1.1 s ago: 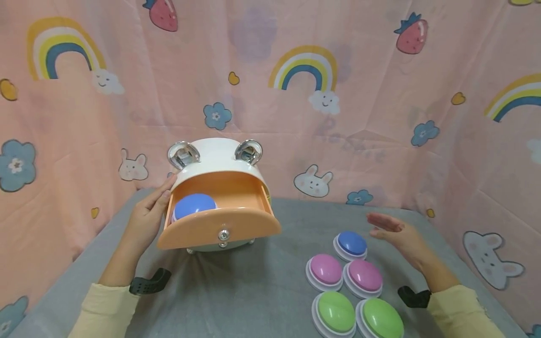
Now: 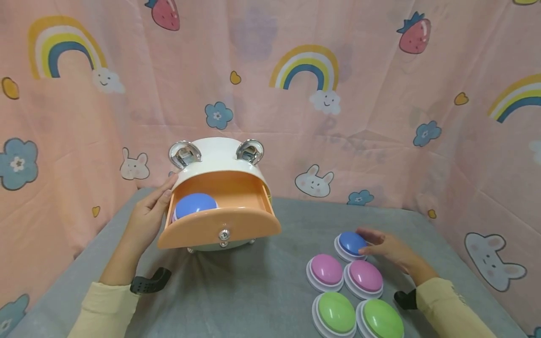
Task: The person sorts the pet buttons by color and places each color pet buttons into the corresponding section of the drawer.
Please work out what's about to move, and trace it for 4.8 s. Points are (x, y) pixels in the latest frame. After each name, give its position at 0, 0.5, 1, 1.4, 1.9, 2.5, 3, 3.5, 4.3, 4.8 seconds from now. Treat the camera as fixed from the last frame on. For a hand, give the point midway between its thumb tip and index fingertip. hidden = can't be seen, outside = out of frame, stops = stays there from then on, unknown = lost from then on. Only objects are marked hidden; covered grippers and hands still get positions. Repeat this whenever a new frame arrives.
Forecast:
blue pet button: (352, 246) (352, 245) (352, 245) (360, 234) (358, 213) (333, 203) (318, 197) (306, 192) (282, 185) (269, 183)
right hand: (363, 238) (360, 241) (359, 242) (367, 229) (369, 209) (344, 197) (330, 192) (318, 186) (294, 178) (280, 177)

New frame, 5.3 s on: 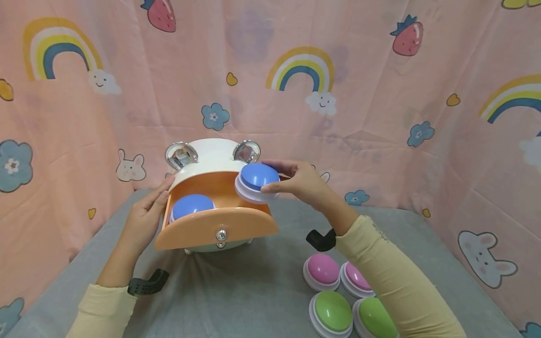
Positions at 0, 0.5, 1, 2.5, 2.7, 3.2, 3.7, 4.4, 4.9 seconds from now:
blue pet button: (258, 181) (250, 187) (242, 194) (239, 198) stops
right hand: (269, 175) (260, 182) (252, 189) (247, 196) (247, 196) (248, 197) (248, 198) (269, 183) (260, 226)

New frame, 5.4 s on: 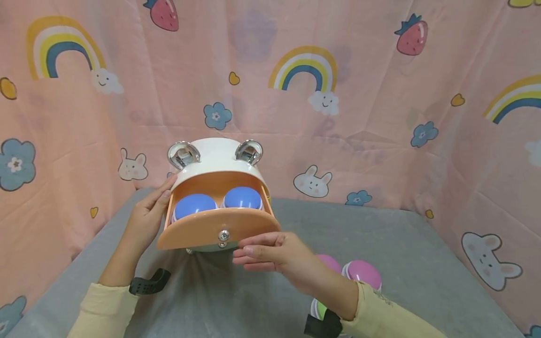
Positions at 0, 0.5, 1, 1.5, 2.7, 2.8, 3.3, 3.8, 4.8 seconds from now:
orange drawer: (220, 218) (220, 218) (219, 219) (220, 214) (220, 199) (220, 198) (218, 194) (218, 190) (219, 189)
right hand: (248, 247) (237, 245) (230, 235) (229, 228) (229, 207) (229, 206) (227, 200) (226, 196) (233, 215)

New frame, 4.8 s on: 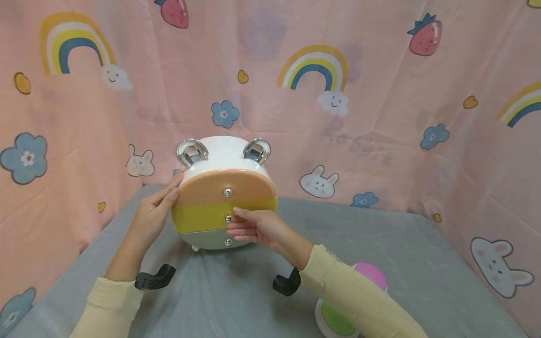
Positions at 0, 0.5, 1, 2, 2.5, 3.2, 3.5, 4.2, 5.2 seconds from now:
yellow drawer: (226, 217) (226, 217) (225, 216) (228, 227) (228, 234) (230, 239) (230, 242) (229, 246) (229, 247)
right hand: (240, 213) (238, 220) (234, 218) (237, 237) (237, 247) (239, 256) (239, 261) (237, 269) (272, 276)

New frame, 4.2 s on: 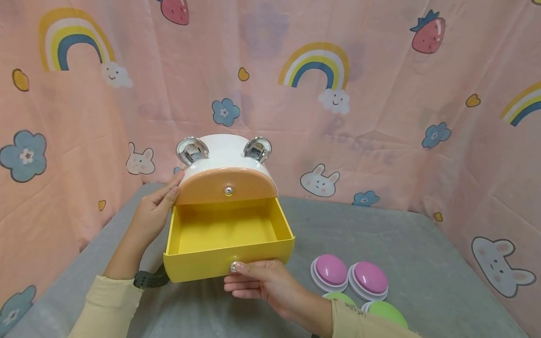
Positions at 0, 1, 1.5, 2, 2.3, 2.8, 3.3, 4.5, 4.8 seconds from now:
pink pet button: (330, 271) (330, 271) (330, 271) (330, 271) (330, 271) (331, 272) (331, 271) (329, 249) (326, 236)
right hand: (238, 268) (272, 275) (320, 266) (337, 257) (339, 259) (340, 264) (337, 267) (336, 242) (334, 228)

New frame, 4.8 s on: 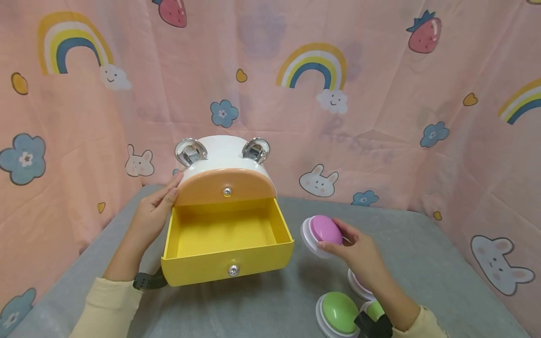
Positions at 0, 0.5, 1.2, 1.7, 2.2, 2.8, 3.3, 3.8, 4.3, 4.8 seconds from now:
pink pet button: (322, 235) (315, 215) (292, 205) (270, 209) (254, 218) (231, 228) (213, 232) (200, 238) (197, 240) (196, 242)
right hand: (333, 228) (327, 208) (303, 200) (280, 204) (264, 211) (239, 222) (220, 227) (206, 232) (203, 236) (203, 240)

